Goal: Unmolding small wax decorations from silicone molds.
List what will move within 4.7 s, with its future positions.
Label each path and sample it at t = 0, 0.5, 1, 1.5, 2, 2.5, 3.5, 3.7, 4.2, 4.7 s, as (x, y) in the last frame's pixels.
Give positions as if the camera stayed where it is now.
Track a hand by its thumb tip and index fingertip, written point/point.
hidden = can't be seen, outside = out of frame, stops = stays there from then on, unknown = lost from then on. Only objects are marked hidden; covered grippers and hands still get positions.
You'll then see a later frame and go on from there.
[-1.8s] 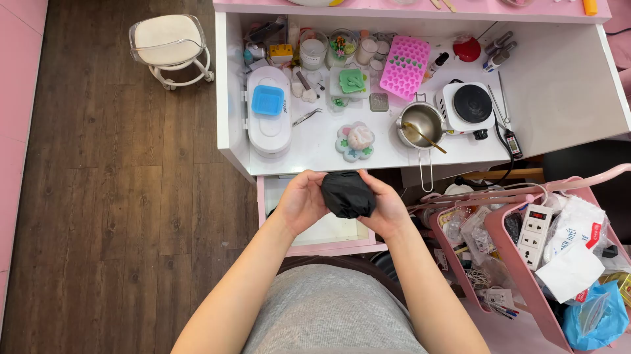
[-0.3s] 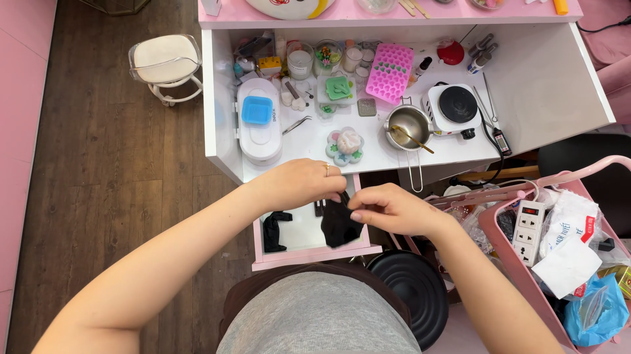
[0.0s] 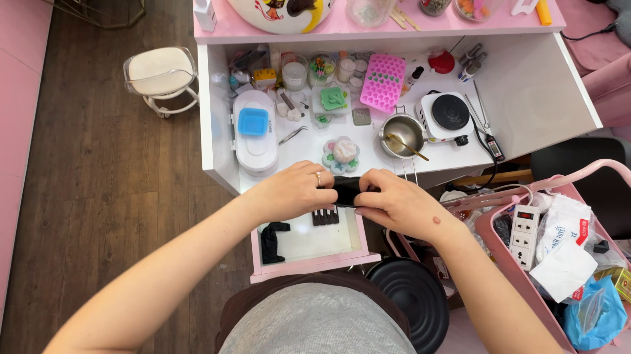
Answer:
black glove: (346, 191) (343, 219) (338, 228) (338, 184) (339, 183) (341, 207) (339, 190) (327, 210) (327, 234) (328, 186)
left hand: (329, 212)/(323, 202) (337, 173)/(323, 134) (364, 200)/(362, 185) (331, 171)/(325, 167) (325, 184)/(322, 178) (338, 198)/(329, 194) (341, 185)/(338, 182) (336, 184)/(331, 182) (340, 200)/(339, 197) (348, 214)/(344, 202)
right hand: (361, 216)/(362, 205) (331, 193)/(324, 194) (339, 151)/(348, 175) (351, 156)/(338, 165) (354, 182)/(352, 165) (356, 192)/(364, 187) (348, 194)/(348, 184) (345, 201)/(337, 197) (341, 240)/(341, 238) (345, 198)/(338, 195)

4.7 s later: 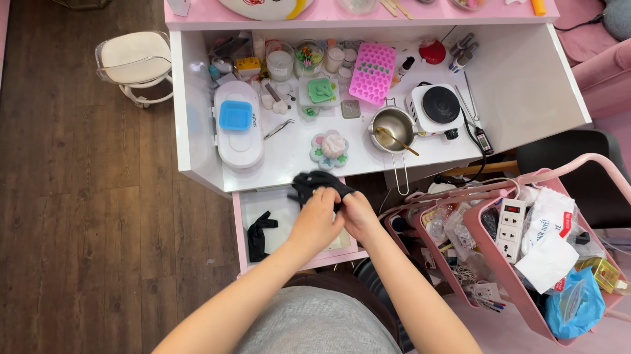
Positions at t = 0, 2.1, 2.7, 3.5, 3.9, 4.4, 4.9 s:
black glove: (319, 184) (359, 193) (386, 200) hidden hidden hidden hidden
black glove: (259, 236) (259, 236) (259, 236) (259, 236) (270, 226) (304, 209) (280, 184)
left hand: (340, 214)/(335, 201) (381, 252)/(361, 236) (384, 255)/(370, 243) (324, 248)/(328, 247) (281, 256)/(279, 252) (307, 211)/(310, 204) (294, 200)/(291, 189)
right hand: (337, 195)/(330, 192) (382, 164)/(352, 139) (405, 168)/(383, 145) (413, 185)/(384, 179) (379, 222)/(361, 220) (331, 209)/(324, 210) (316, 188)/(313, 180)

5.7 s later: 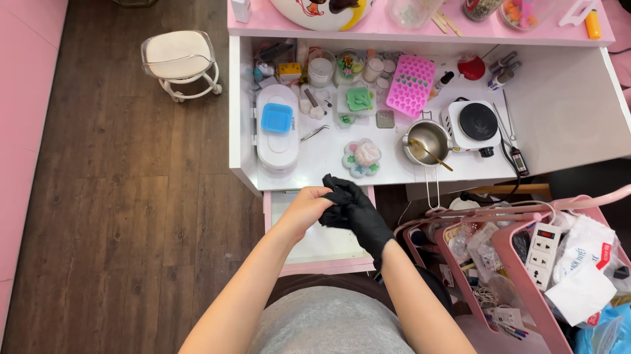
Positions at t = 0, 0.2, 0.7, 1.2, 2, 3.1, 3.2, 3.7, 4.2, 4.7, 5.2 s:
black glove: (335, 205) (341, 196) (361, 223) (348, 212) (344, 228) (375, 249) (383, 258) (346, 235) (332, 183) (370, 253) (382, 212)
left hand: (335, 198)/(340, 200) (333, 195)/(335, 192) (354, 220)/(354, 220) (337, 198)/(341, 210) (338, 203)/(332, 201) (355, 211)/(352, 218) (361, 216)/(355, 217) (353, 194)/(338, 194) (349, 201)/(325, 192) (345, 244)/(334, 221) (339, 210)/(345, 204)
right hand: (333, 197)/(332, 190) (341, 191)/(335, 186) (360, 204)/(352, 196) (360, 213)/(353, 192) (350, 214)/(348, 197) (382, 226)/(375, 220) (384, 213)/(376, 207) (336, 228)/(331, 214) (360, 216)/(381, 160) (379, 235)/(369, 212) (370, 221)/(365, 199)

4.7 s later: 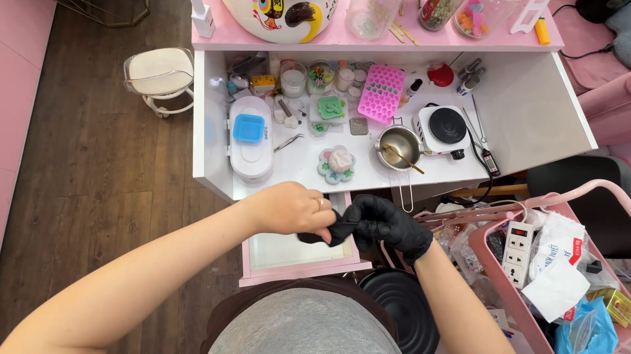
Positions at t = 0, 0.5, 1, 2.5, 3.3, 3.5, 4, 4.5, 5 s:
black glove: (333, 231) (345, 194) (340, 217) (341, 187) (343, 210) (337, 202) (318, 200) (324, 207) (335, 217)
left hand: (325, 238)/(313, 216) (319, 206)/(324, 200) (346, 188)/(338, 152) (366, 229)/(329, 165) (371, 233)/(340, 184) (356, 212)/(347, 199) (309, 184)/(312, 190) (308, 186)/(320, 196) (329, 213)/(315, 200)
right hand: (360, 230)/(350, 209) (350, 217)/(343, 195) (348, 189)/(344, 181) (353, 180)/(350, 169) (393, 164)/(385, 185) (391, 171)/(379, 184) (383, 186)/(365, 177) (350, 224)/(346, 201) (344, 208)/(345, 212)

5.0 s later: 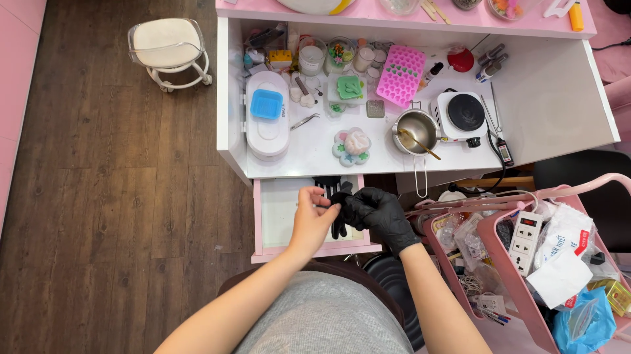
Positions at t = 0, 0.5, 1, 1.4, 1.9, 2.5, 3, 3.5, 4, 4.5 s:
black glove: (342, 209) (350, 213) (347, 236) (320, 195) (293, 194) (297, 206) (323, 207) (306, 176) hidden hidden
left hand: (337, 206)/(322, 191) (341, 223)/(343, 216) (326, 253)/(324, 250) (333, 216)/(334, 198) (276, 201)/(280, 188) (286, 170)/(313, 158) (307, 166)/(328, 149) (292, 138)/(314, 127) (286, 117)/(322, 84) (337, 115)/(345, 122)
right hand: (351, 201)/(352, 205) (355, 204)/(356, 210) (345, 212)/(346, 218) (329, 225)/(328, 223) (316, 232)/(318, 235) (323, 218)/(321, 223) (364, 184)/(362, 183) (304, 219)/(307, 214) (315, 205)/(313, 190) (305, 218)/(296, 222)

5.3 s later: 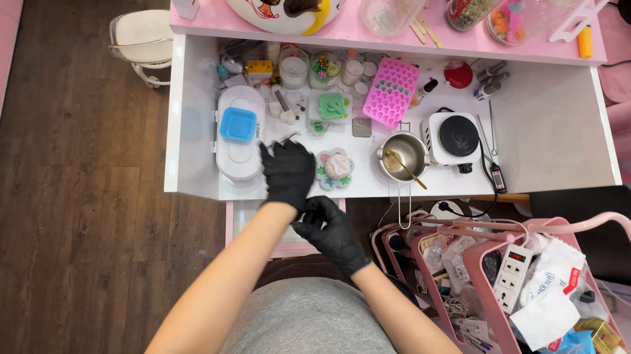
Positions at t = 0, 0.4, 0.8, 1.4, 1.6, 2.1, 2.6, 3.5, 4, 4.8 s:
pink and white drawer: (286, 228) (286, 228) (286, 228) (294, 224) (288, 225) (297, 216) (294, 201) stops
silicone flower mold with orange wax: (337, 166) (337, 166) (337, 166) (337, 166) (337, 166) (348, 176) (343, 161) (346, 164) (342, 180) (346, 179)
small translucent silicone mold: (337, 163) (337, 163) (340, 163) (291, 164) stops
left hand: (308, 155)/(292, 150) (304, 186)/(299, 187) (293, 209)/(299, 218) (276, 197)/(291, 201) (279, 200)/(291, 204) (313, 203)/(318, 207) (337, 172)/(338, 164) (321, 159)/(333, 164) (311, 173)/(322, 185) (314, 170)/(325, 174)
right hand: (298, 221)/(302, 212) (301, 216)/(308, 215) (325, 183)/(341, 156) (295, 181)/(300, 163) (307, 191)/(311, 166) (341, 201)/(363, 177) (340, 186)/(345, 172) (351, 172)/(347, 170) (353, 179)/(346, 179) (353, 183)/(344, 185)

